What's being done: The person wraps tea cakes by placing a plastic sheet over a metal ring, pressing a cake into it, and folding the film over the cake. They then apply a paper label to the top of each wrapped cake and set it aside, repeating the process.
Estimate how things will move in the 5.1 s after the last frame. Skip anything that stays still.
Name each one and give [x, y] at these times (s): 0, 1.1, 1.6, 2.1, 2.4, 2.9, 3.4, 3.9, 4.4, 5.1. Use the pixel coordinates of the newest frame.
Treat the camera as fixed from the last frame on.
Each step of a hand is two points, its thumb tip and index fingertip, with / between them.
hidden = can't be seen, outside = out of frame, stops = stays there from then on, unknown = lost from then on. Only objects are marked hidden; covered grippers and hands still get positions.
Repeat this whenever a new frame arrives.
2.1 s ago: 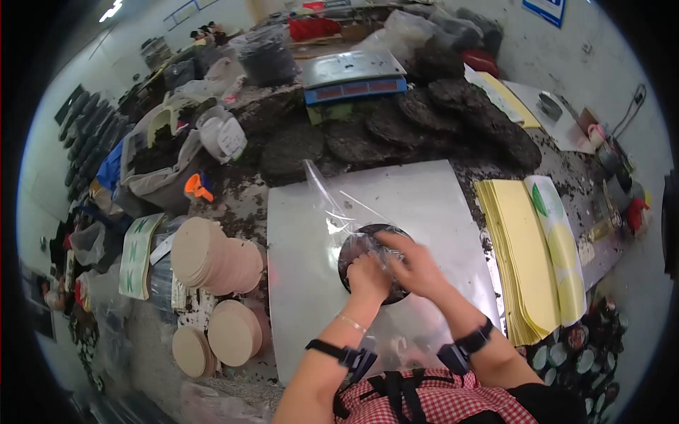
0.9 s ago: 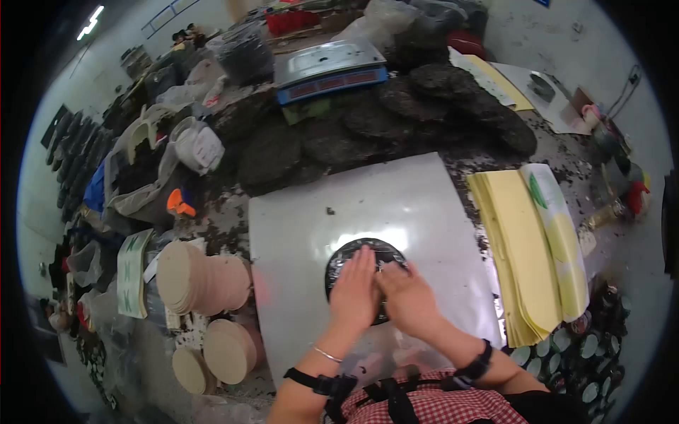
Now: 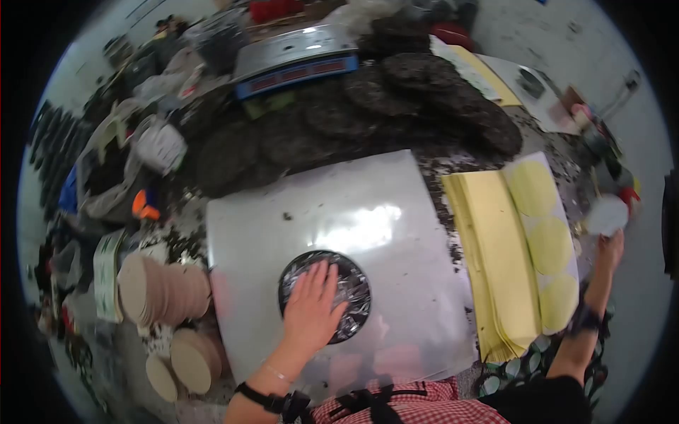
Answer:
metal ring mold: [325, 297] [325, 297] [337, 315] [440, 391] [487, 416] [532, 273] [323, 281] stops
dark round tea cake: [325, 297] [312, 299] [331, 321] hidden hidden hidden hidden hidden hidden hidden
dark round tea cake: [228, 156] [228, 156] [228, 156] [228, 156] [228, 156] [228, 156] [228, 156] [228, 156] [222, 163] [283, 18]
round green and white label: [606, 215] [314, 299] [330, 317] hidden hidden hidden hidden hidden hidden hidden
clear plastic sheet: hidden hidden hidden hidden [360, 311] [352, 286] [325, 273] [321, 280] [330, 280] [330, 280]
tan cardboard disc: hidden hidden hidden hidden hidden hidden [187, 367] [181, 365] [174, 353] [313, 300]
left hand: [344, 304]/[332, 266] [299, 344]/[300, 321] [299, 306]/[312, 283] outside/[496, 399] [469, 343]/[456, 336] [428, 317]/[426, 321] [435, 346]/[431, 328] [213, 372]/[186, 369] [193, 378]/[188, 370] [333, 320]/[325, 302]
right hand: [611, 229]/[605, 223] [294, 301]/[291, 265] [315, 339]/[291, 316] [440, 400]/[424, 394] [487, 417]/[484, 402] [488, 316]/[491, 288] [342, 376]/[325, 361] [403, 378]/[391, 361] [223, 176]/[214, 147] [309, 152]/[266, 72]

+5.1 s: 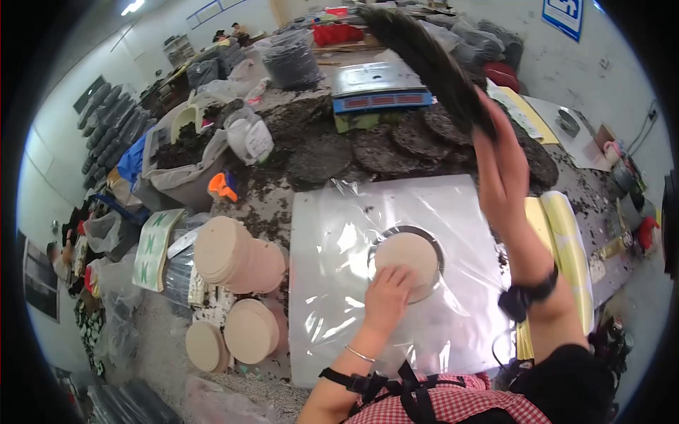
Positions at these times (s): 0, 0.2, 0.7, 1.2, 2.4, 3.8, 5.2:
dark round tea cake: [426, 66] [413, 247] [404, 272] [397, 275] [389, 273] [392, 268] [393, 283]
left hand: [413, 291]/[410, 274] [402, 307]/[387, 296] [400, 289]/[394, 237] [317, 277]/[298, 263] [409, 279]/[411, 247] [421, 286]/[416, 252] [398, 292]/[394, 282]
right hand: [462, 141]/[453, 101] [441, 295]/[429, 276] [414, 296]/[402, 245] [414, 254]/[420, 235] [415, 310]/[395, 293] [486, 304]/[490, 298] [392, 277]/[388, 259]

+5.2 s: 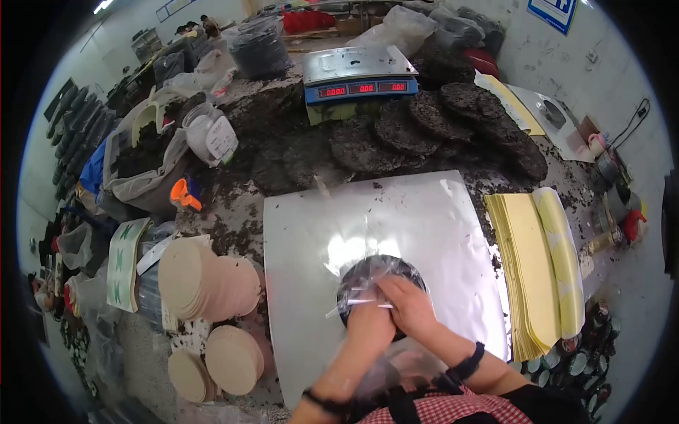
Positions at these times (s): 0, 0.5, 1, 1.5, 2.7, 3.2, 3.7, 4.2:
round green and white label: hidden hidden hidden hidden [577, 306] [619, 285] [384, 293] [369, 305]
clear plastic sheet: [371, 281] [385, 292] [383, 296] [375, 295] [376, 297] [382, 297] hidden hidden
left hand: [390, 311]/[384, 299] [376, 301]/[384, 288] [384, 307]/[383, 269] [387, 307]/[400, 275] [396, 312]/[396, 277] [395, 306]/[397, 278] [395, 314]/[396, 294] [360, 357]/[359, 334]
right hand: [384, 297]/[378, 278] [383, 309]/[387, 290] [398, 313]/[390, 273] [494, 394]/[488, 368] [564, 326]/[566, 315] [614, 307]/[610, 294] [408, 339]/[397, 308] [357, 304]/[350, 272]

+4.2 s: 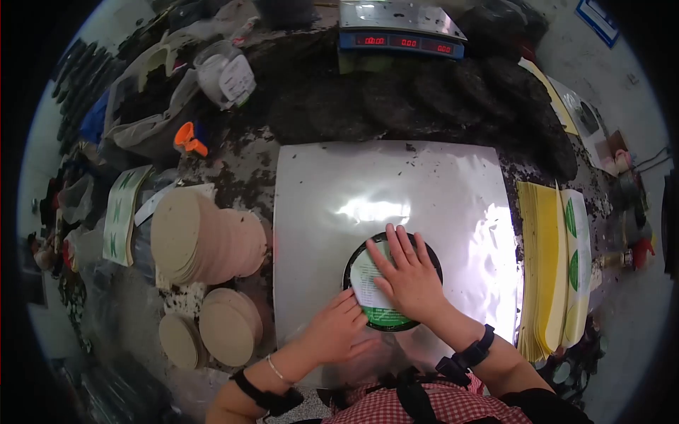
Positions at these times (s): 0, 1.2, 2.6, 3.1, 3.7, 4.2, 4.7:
metal ring mold: [393, 281] hidden [420, 267] stops
dark round tea cake: [515, 85] [515, 85] [515, 85] [515, 85] [512, 83] [510, 82] [454, 202]
tan cardboard disc: hidden hidden [233, 346] [228, 343] hidden hidden [439, 296]

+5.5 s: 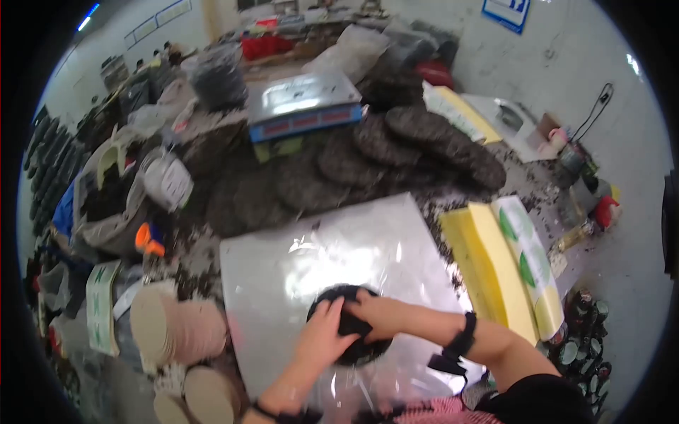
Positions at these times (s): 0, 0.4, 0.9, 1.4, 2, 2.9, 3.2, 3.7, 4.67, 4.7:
dark round tea cake: [418, 124] [411, 121] [357, 317] [349, 321] [348, 318] [347, 316] [345, 316] [341, 322] stops
clear plastic sheet: [345, 313] [345, 313] [345, 313] [345, 313] [345, 313] [334, 298] [336, 279] [331, 311] [336, 322] [334, 321]
left hand: [350, 339]/[329, 294] [276, 324]/[263, 316] [284, 355]/[268, 335] [369, 332]/[365, 297] [382, 336]/[363, 294] [361, 358]/[332, 336] [349, 321]/[346, 307] [345, 340]/[337, 324] [345, 326]/[346, 296] [345, 326]/[347, 296]
right hand: [370, 337]/[344, 305] [427, 132]/[418, 113] [389, 354]/[365, 343] [378, 353]/[374, 333] [441, 347]/[458, 323] [347, 354]/[351, 337] [389, 322]/[402, 301] [345, 331]/[330, 307] [351, 347]/[346, 321] [354, 349]/[348, 324]

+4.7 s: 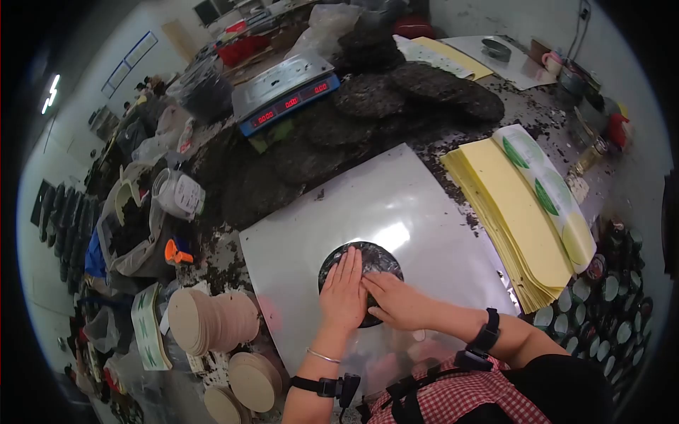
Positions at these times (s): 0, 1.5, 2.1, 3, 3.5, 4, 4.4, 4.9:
metal ring mold: [361, 284] [361, 284] [361, 284] [361, 284] [348, 299] [501, 346] [538, 350] [456, 290]
dark round tea cake: [361, 284] [360, 285] [359, 286] [351, 287] [349, 299] [365, 297] hidden hidden
round green and white label: hidden [553, 191] [621, 167] [355, 289] [348, 300] [366, 296] hidden hidden
clear plastic sheet: hidden hidden hidden hidden hidden [359, 291] [414, 297] [408, 271]
left hand: [361, 282]/[356, 252] [377, 295]/[359, 256] [382, 290]/[359, 256] [358, 325]/[349, 294] [298, 293]/[310, 279] [356, 308]/[324, 301] [524, 312]/[511, 298] [364, 268]/[373, 279]
right hand: [374, 305]/[363, 280] [546, 209]/[549, 196] [621, 190]/[616, 184] [345, 284]/[332, 252] [331, 312]/[315, 285] [433, 323]/[413, 320] [524, 361]/[503, 363] [457, 345]/[443, 334]

